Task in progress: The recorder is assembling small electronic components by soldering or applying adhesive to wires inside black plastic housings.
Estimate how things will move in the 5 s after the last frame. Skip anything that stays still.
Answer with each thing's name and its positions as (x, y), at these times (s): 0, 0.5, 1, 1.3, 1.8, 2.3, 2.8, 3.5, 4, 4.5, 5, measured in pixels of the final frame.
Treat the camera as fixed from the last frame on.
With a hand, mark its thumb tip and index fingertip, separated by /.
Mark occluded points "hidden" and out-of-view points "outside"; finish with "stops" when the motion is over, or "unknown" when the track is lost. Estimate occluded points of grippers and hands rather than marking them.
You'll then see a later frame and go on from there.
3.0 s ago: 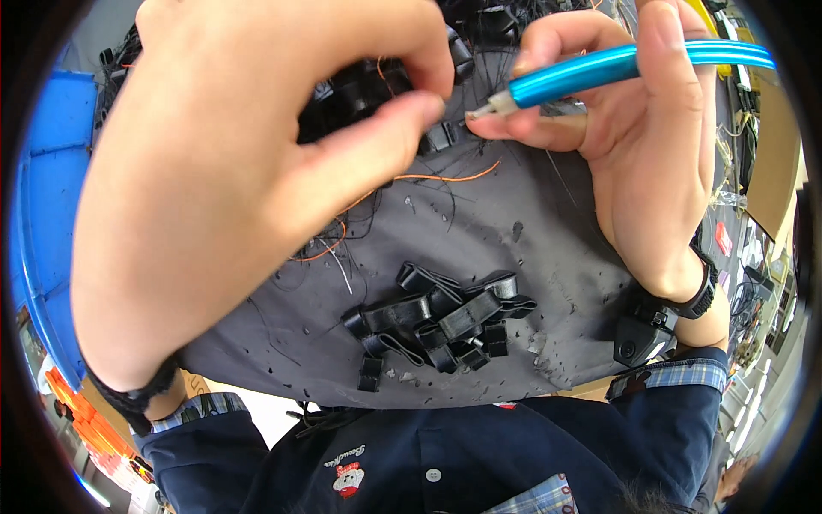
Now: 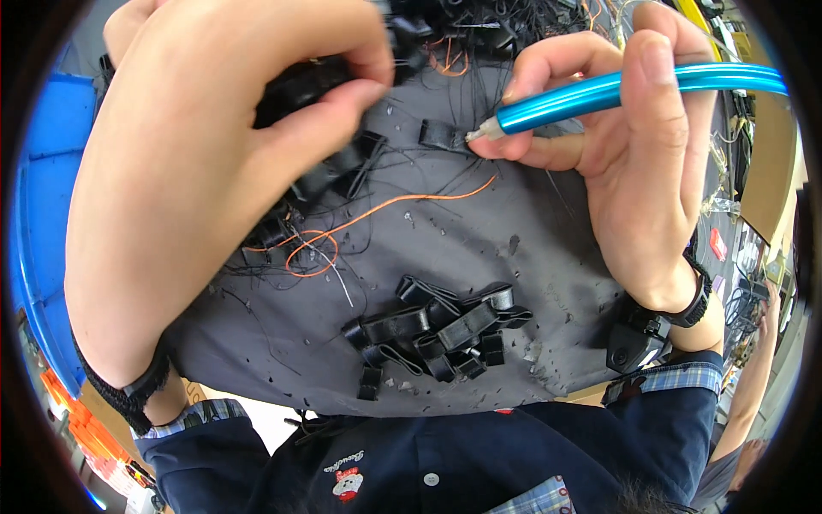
blue pen-shaped tool: hidden (644, 80) (659, 85) (660, 87) (651, 94) (630, 89) (609, 80) (611, 79) (611, 77) (648, 100) (645, 104)
black ribbon bow: hidden (457, 141) (478, 285) stops
black ribbon bow: hidden hidden hidden (328, 143) (429, 152) (430, 158) (438, 140) (439, 143) (434, 143) (448, 175) (439, 166)
left hand: (324, 89)/(329, 76) (379, 149)/(408, 105) (346, 215)/(357, 129) (319, 163)/(315, 119) (379, 147)/(413, 90) (373, 146)/(412, 99) (378, 116)/(385, 93) (372, 137)/(384, 107) (380, 142)/(396, 107) (372, 182)/(392, 149) (369, 196)/(362, 152)

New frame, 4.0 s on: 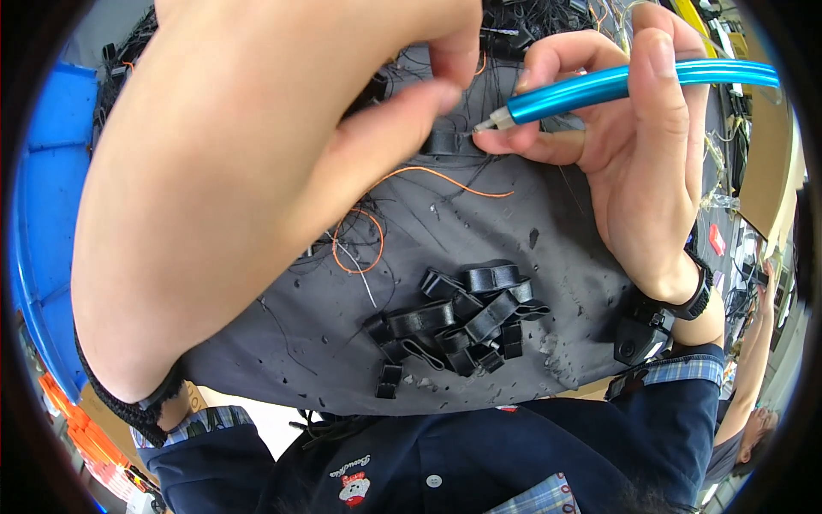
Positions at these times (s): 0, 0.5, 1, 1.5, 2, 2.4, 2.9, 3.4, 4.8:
blue pen-shaped tool: (623, 82) (657, 104) (658, 108) (641, 102) (644, 102) (647, 102) (642, 98) (664, 107) (662, 140)
black ribbon bow: (455, 141) (466, 173) (464, 163) (465, 157) (462, 164) (475, 159) stops
left hand: (406, 138)/(425, 104) (394, 179)/(419, 145) (390, 193)/(388, 148) (380, 163)/(373, 131) (379, 160)/(379, 129) unknown
right hand: (681, 45)/(614, 48) (707, 44)/(662, 62) (679, 64)/(630, 52) (661, 64)/(614, 45) unknown

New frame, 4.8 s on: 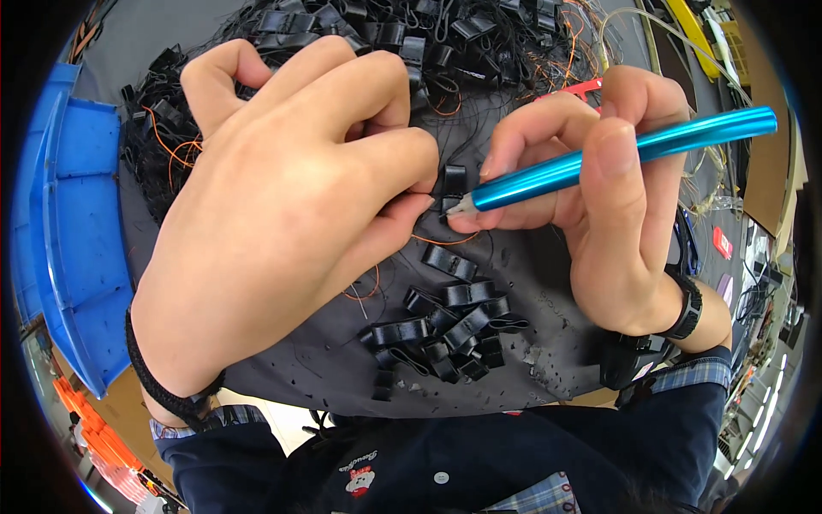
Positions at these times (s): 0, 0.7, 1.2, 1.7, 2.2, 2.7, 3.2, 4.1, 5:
blue pen-shaped tool: (614, 154) (601, 138) (596, 140) (598, 135) (646, 150) (629, 137) (619, 125) (614, 130) (641, 122)
black ribbon bow: (453, 190) (436, 186) (443, 191) (441, 194) (447, 192) (451, 208) (449, 208) (450, 205) hidden
left hand: (374, 208)/(395, 193) (356, 212)/(375, 194) (363, 187)/(379, 165) (375, 174)/(394, 148) (380, 221)/(406, 197) (398, 228)/(426, 155) (386, 196)/(391, 180) (378, 174)/(388, 154) (420, 366)/(436, 317)
right hand: (637, 128)/(589, 93) (636, 87)/(583, 78) (625, 84)/(571, 82) (621, 71)/(570, 80) (694, 77)/(645, 86) (657, 106)/(610, 82) (626, 91)/(588, 85) (619, 70)/(594, 91) (663, 48)/(628, 72)

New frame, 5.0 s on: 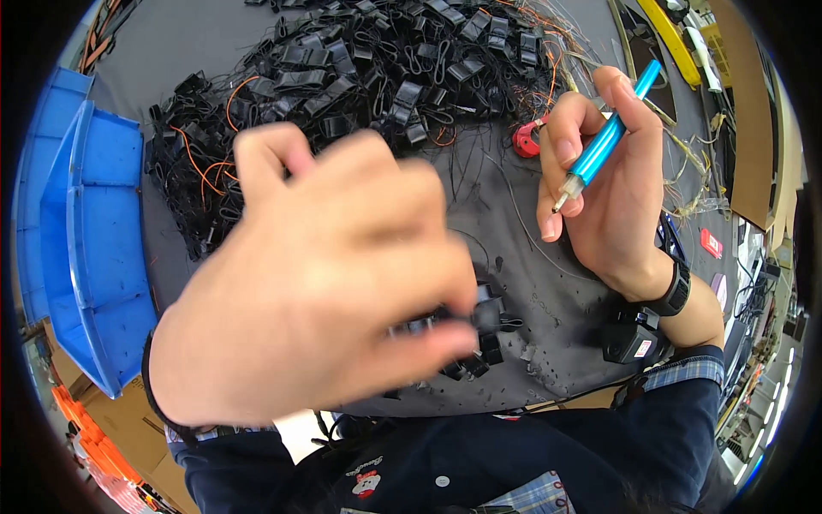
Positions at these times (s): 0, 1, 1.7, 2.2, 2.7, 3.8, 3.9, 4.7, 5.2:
blue pen-shaped tool: (608, 137) (598, 134) (605, 138) (576, 139) (570, 134) (569, 143) (559, 144) (556, 139) (553, 137)
black ribbon bow: hidden (372, 111) (442, 249) (443, 220) (428, 200) (432, 212) stops
left hand: (423, 355)/(435, 309) (332, 150)/(318, 112) (428, 273)/(432, 228) (386, 227)/(409, 190) (363, 171)/(371, 169) (401, 245)/(401, 181) (396, 245)/(399, 189) (375, 190)/(385, 179) (372, 183)/(384, 171)
right hand: (626, 69)/(594, 95) (612, 78)/(585, 83) (630, 72)/(599, 99) (601, 98)/(554, 73) (601, 78)/(550, 76) (615, 84)/(567, 101) (597, 94)/(555, 104) (566, 96)/(530, 68) (550, 86)/(524, 78)

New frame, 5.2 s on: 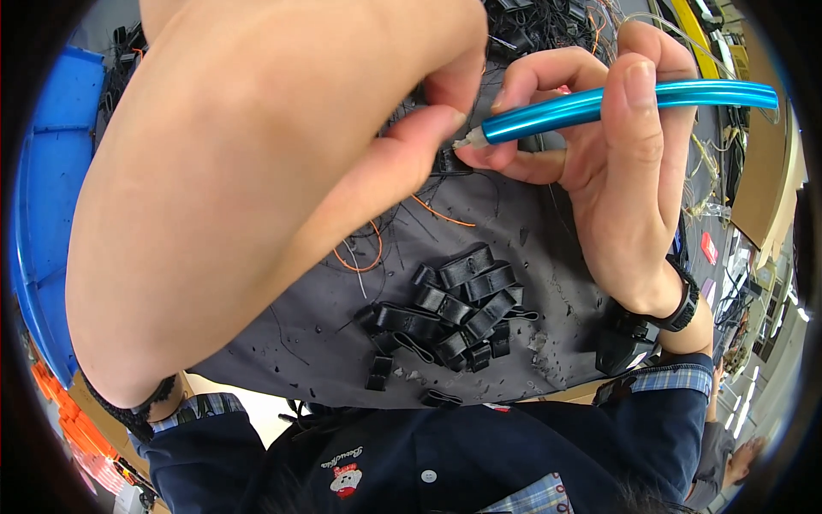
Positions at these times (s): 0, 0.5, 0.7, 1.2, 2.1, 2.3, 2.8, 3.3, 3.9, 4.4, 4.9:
blue pen-shaped tool: (614, 103) (652, 132) (660, 139) (630, 119) (619, 114) (620, 117) (622, 110) (651, 116) (651, 118) (653, 120) (638, 137)
black ribbon bow: (450, 161) (466, 163) (462, 165) (449, 159) (449, 153) (444, 156) (445, 148) (462, 164) (472, 320) stops
black ribbon bow: hidden hidden hidden hidden hidden hidden hidden hidden (416, 77) (470, 182) (464, 183)
left hand: (372, 120)/(395, 102) (401, 177)/(420, 149) (419, 163)/(416, 135) (379, 163)/(396, 127) (352, 147)/(374, 117) (336, 157)/(363, 125) (316, 157)/(331, 127) (388, 170)/(434, 132) (375, 89)/(415, 48) (445, 154)/(456, 133) (380, 185)/(415, 146)
right hand: (633, 44)/(582, 31) (706, 72)/(655, 82) (719, 82)/(665, 87) (663, 95)/(612, 68) (655, 75)/(604, 55) (658, 76)/(603, 50) (660, 73)/(610, 47) (698, 59)/(649, 75) (689, 59)/(653, 78) (682, 51)/(650, 69) (703, 77)/(640, 92)

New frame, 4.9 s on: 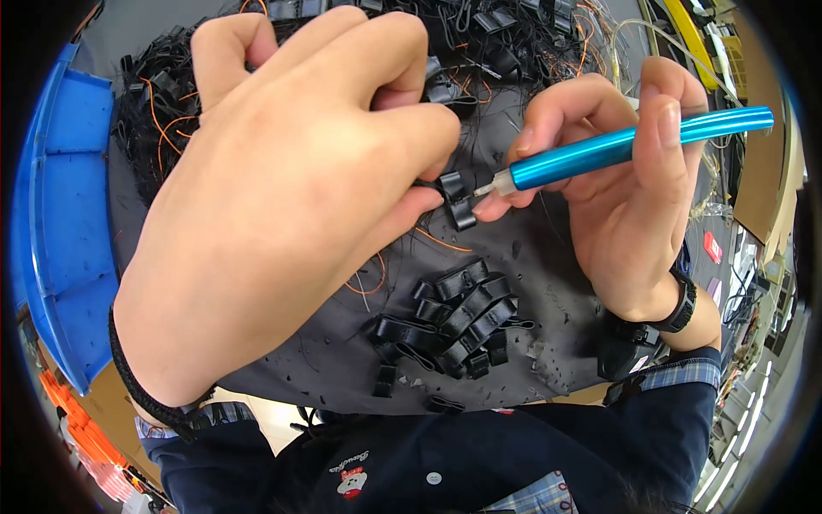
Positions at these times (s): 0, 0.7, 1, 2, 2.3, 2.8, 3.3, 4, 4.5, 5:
blue pen-shaped tool: (623, 145) (602, 147) (597, 152) (596, 148) (600, 139) (639, 132) (630, 145) (618, 161) (611, 159) (608, 154)
left hand: (383, 203)/(412, 168) (356, 200)/(380, 180) (353, 201)/(380, 174) unknown
right hand: (684, 79)/(624, 100) (659, 91)/(595, 83) (650, 91)/(590, 85) (645, 84)/(591, 84) (653, 70)/(599, 85) (697, 74)/(641, 75) (686, 97)/(627, 100) (682, 115)/(621, 89) (660, 102)/(604, 78) (678, 101)/(614, 79)

